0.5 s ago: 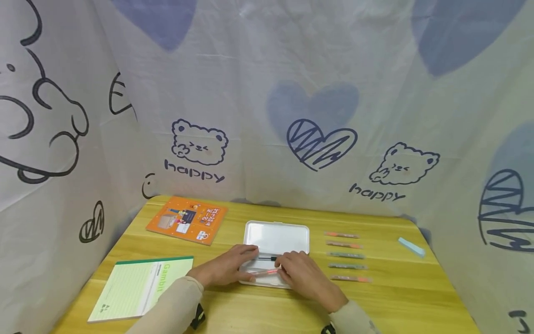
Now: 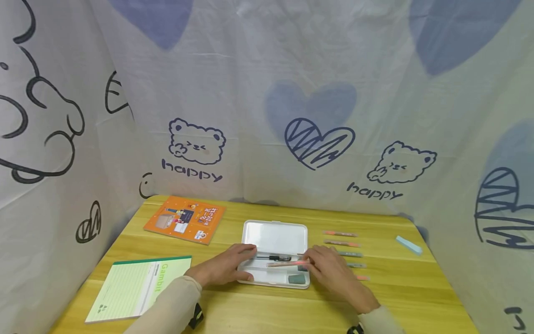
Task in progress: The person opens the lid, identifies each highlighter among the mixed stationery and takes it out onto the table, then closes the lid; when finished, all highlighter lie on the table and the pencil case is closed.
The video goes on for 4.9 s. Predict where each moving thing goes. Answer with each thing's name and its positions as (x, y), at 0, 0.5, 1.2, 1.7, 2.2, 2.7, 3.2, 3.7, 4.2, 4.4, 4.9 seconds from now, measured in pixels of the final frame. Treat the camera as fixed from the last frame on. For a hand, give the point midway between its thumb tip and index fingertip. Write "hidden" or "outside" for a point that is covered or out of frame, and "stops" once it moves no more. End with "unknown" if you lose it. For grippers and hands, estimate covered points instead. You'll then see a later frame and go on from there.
coral-capped highlighter: (289, 264) (352, 276) (351, 293) stops
right hand: (299, 258) (358, 273) (360, 290) (360, 290) (362, 285) (364, 263) (335, 246) (304, 233) (299, 227) (300, 227) (304, 240)

